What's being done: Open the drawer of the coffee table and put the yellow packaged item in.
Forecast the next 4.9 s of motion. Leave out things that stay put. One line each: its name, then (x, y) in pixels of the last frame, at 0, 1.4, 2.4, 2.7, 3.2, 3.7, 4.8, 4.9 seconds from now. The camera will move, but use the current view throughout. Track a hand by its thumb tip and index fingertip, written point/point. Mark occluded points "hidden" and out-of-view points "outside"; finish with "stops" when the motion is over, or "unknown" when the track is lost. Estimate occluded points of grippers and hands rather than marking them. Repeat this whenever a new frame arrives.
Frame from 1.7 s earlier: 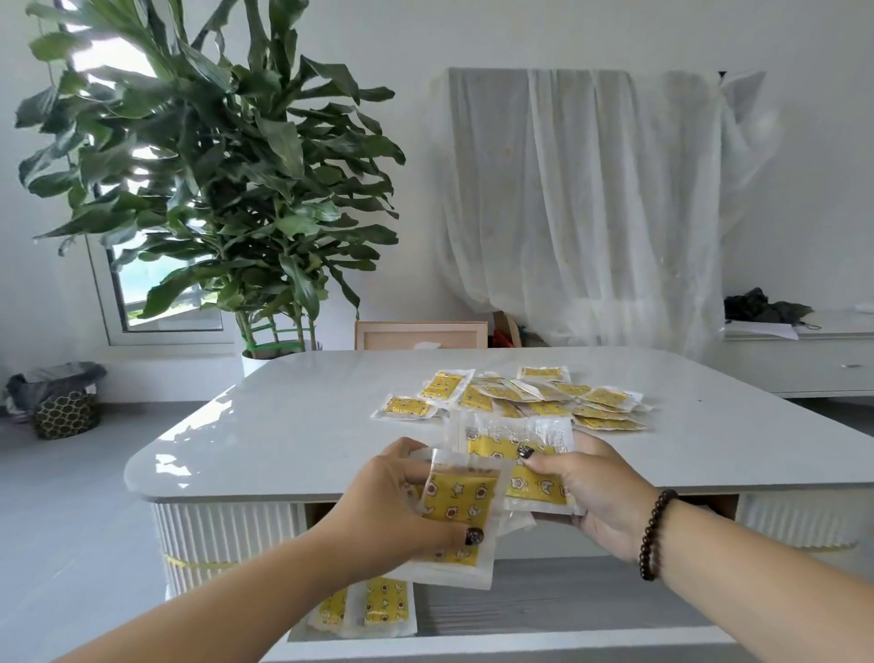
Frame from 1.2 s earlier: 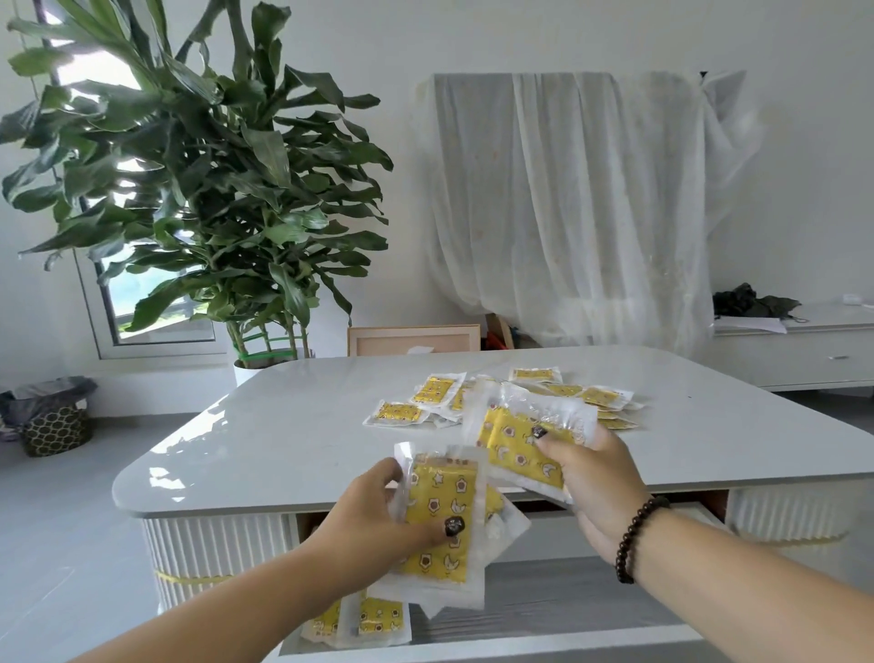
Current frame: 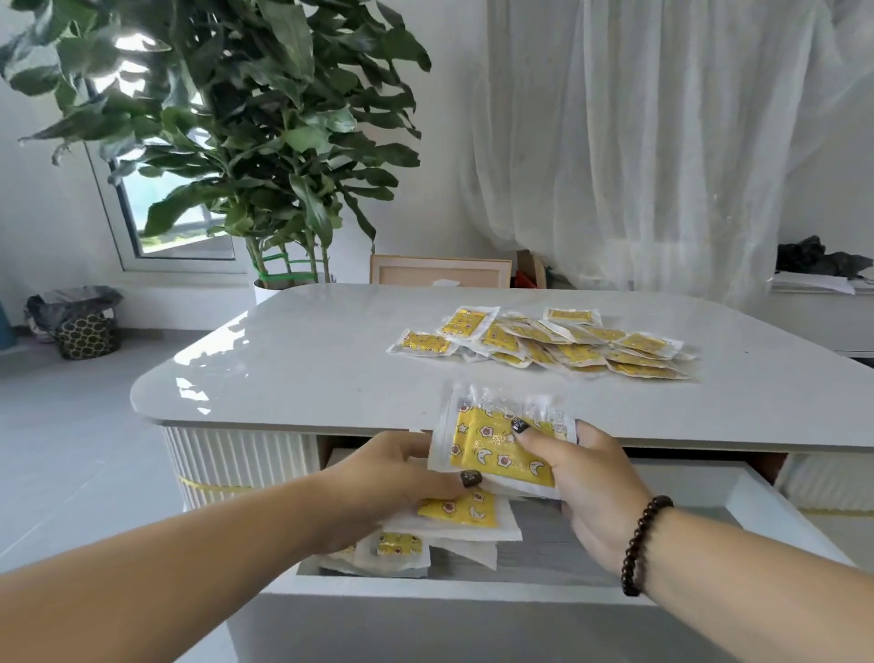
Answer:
bunch of yellow packets: (503, 443) (454, 541) (438, 530) stops
bunch of yellow packets: (455, 511) (346, 509) (446, 511) (515, 519) (498, 534) (502, 533) (500, 504) (500, 504)
left hand: (471, 492)/(479, 479) (377, 474)/(392, 479) (436, 475)/(439, 470) (444, 479)/(437, 457) (438, 487)/(452, 465) (435, 466)/(445, 443) (476, 355)/(477, 325) (471, 349)/(482, 333)
right hand: (509, 431)/(517, 432) (460, 528)/(476, 517) (454, 502)/(449, 491) (514, 511)/(523, 510) (507, 521)/(515, 515) (529, 507)/(540, 518) (538, 360)/(541, 352) (534, 357)/(534, 357)

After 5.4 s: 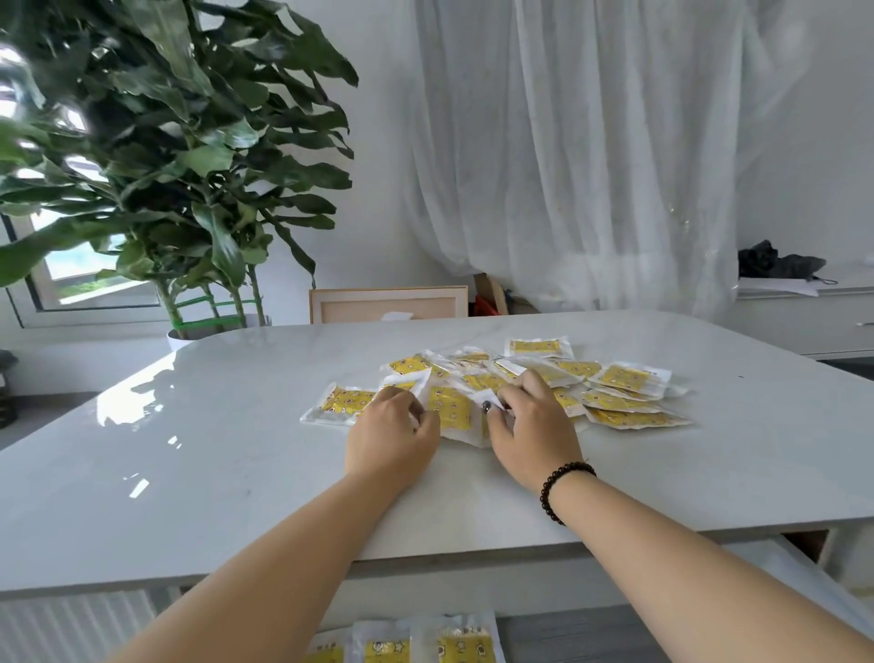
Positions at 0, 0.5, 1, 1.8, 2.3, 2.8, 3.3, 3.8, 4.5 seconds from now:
bunch of yellow packets: hidden (489, 423) (475, 435) (472, 413) (483, 420) (499, 418) (513, 415) (529, 443) (741, 523)
bunch of yellow packets: hidden (361, 405) (361, 405) (361, 405) (372, 398) (357, 402) (423, 416) (415, 401) (296, 490)
left hand: (423, 407)/(420, 420) (427, 422)/(411, 407) (440, 433)/(415, 396) (449, 435)/(440, 408) (384, 393)/(385, 378) (370, 410)/(349, 411) (431, 414)/(413, 417) (407, 406)/(394, 407) (294, 478)/(299, 482)
right hand: (494, 405)/(505, 421) (462, 433)/(509, 404) (483, 427)/(489, 408) (481, 403)/(496, 388) (482, 403)/(503, 389) (504, 402)/(517, 397) (519, 400)/(536, 391) (525, 427)/(544, 410) (734, 502)/(621, 423)

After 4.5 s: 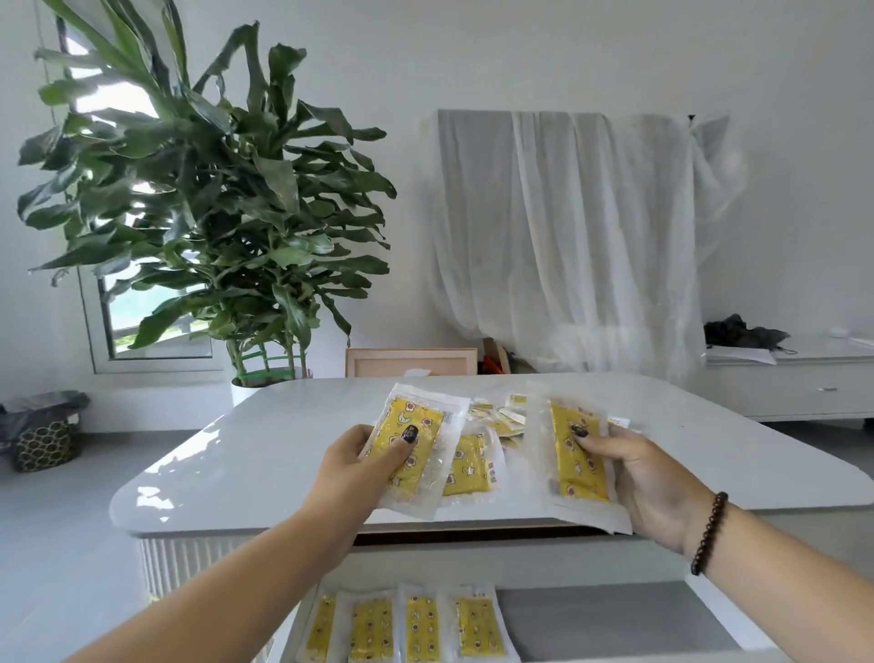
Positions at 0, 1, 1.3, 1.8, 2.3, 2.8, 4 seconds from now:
bunch of yellow packets: (578, 457) (504, 535) (509, 541) (533, 535) (544, 598) (523, 617) (533, 622)
bunch of yellow packets: (408, 446) (422, 535) (427, 539) (422, 545) (413, 568) (422, 602) (573, 622)
left hand: (408, 441)/(406, 446) (427, 536)/(440, 527) (433, 523)/(446, 522) (426, 521)/(431, 540) (415, 548)/(424, 565) (422, 582)/(429, 599) (552, 649)/(531, 594)
right hand: (571, 446)/(540, 423) (491, 516)/(499, 483) (502, 522)/(500, 498) (516, 515)/(531, 491) (534, 587)/(537, 582) (515, 601)/(521, 599) (565, 607)/(580, 599)

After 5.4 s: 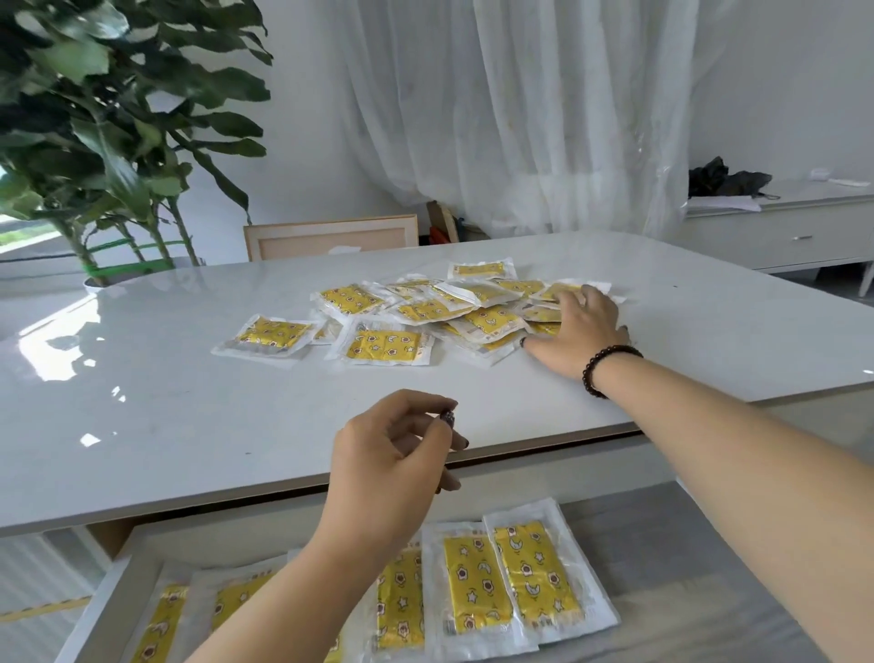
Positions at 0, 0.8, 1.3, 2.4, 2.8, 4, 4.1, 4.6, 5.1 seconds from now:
bunch of yellow packets: hidden (489, 392) (445, 439) (342, 311) (342, 351) (410, 370) (412, 374) (352, 356) (351, 363)
bunch of yellow packets: hidden hidden hidden (488, 400) (488, 400) (488, 400) (488, 400) (488, 400) (495, 380)
left hand: (436, 425)/(459, 411) (438, 424)/(460, 407) (408, 384)/(395, 362) (345, 375)/(345, 334) (364, 375)/(357, 344) (394, 367)/(405, 351) (400, 374)/(412, 355) (349, 360)/(354, 336) (345, 364)/(349, 345)
right hand: (524, 338)/(551, 294) (534, 418)/(496, 374) (525, 465)/(475, 441) (512, 341)/(493, 336) (432, 393)/(471, 371) (439, 393)/(425, 381) (437, 390)/(437, 371) (505, 344)/(512, 336) (463, 394)/(502, 360)

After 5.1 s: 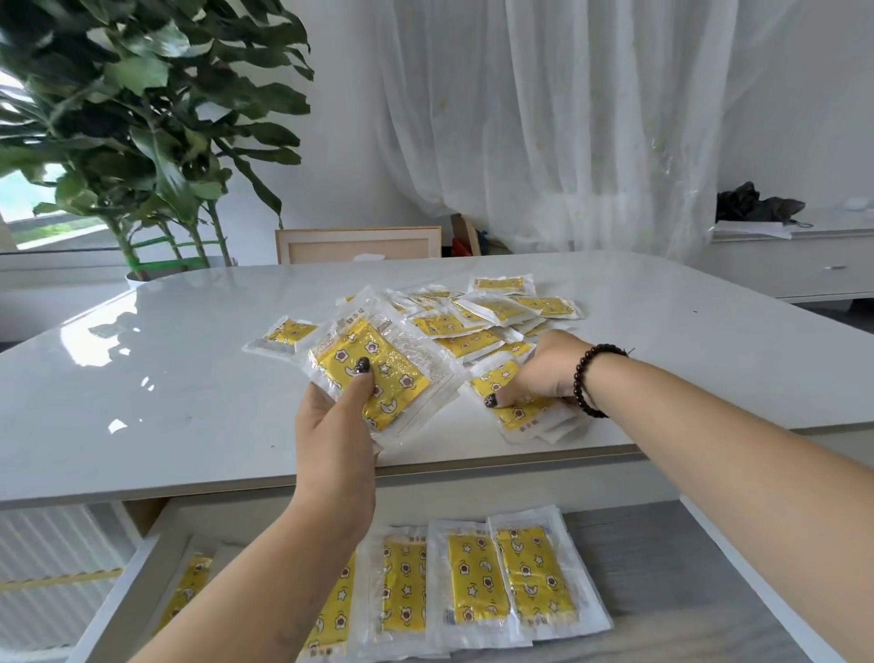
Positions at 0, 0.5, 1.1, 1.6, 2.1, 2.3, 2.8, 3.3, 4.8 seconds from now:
bunch of yellow packets: (374, 369) (381, 372) (369, 379) (237, 438) (124, 560) (89, 620) outside outside outside
bunch of yellow packets: (508, 394) (563, 295) (543, 380) hidden hidden hidden hidden hidden hidden
left hand: (368, 370)/(373, 353) (372, 367)/(380, 348) (363, 371)/(315, 321) (267, 335)/(305, 369) (88, 443)/(147, 523) (76, 470)/(126, 533) (138, 513)/(173, 596) (146, 552)/(213, 626) outside/(249, 654)
right hand: (476, 406)/(516, 375) (546, 306)/(547, 293) (523, 392)/(539, 391) (436, 383)/(407, 268) (386, 421)/(429, 293) (358, 648)/(259, 439) outside/(330, 378) (302, 629)/(277, 507) outside/(313, 634)

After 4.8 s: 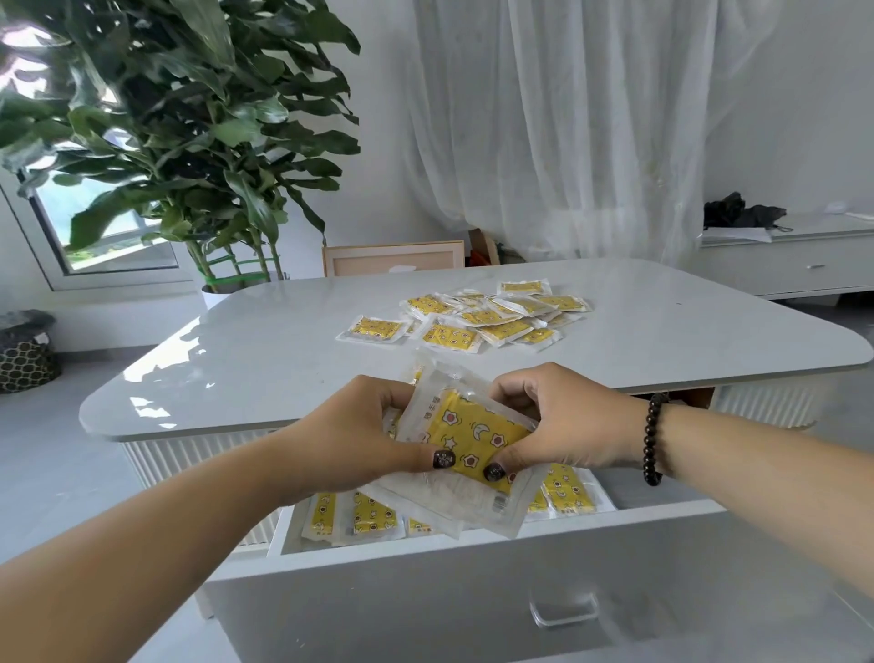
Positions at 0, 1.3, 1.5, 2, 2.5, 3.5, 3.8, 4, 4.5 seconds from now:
bunch of yellow packets: (423, 485) (507, 483) (546, 459) (553, 465) (563, 455) (594, 460) (590, 474) (583, 471) (585, 479)
bunch of yellow packets: (475, 443) (607, 461) (610, 464) (630, 451) stops
left hand: (450, 457)/(461, 427) (510, 488)/(530, 466) (550, 459)/(562, 432) (552, 458)/(543, 437) (552, 458)/(551, 463) (583, 487)/(583, 476) (585, 483)/(563, 453) (584, 489)/(555, 451) (556, 453)/(557, 457)
right hand: (486, 474)/(479, 430) (598, 475)/(607, 470) (600, 478)/(609, 469) (559, 414)/(559, 435) (571, 444)/(559, 433) (597, 449)/(578, 438) (578, 450)/(574, 452) (569, 447)/(566, 445) (574, 438)/(594, 437)

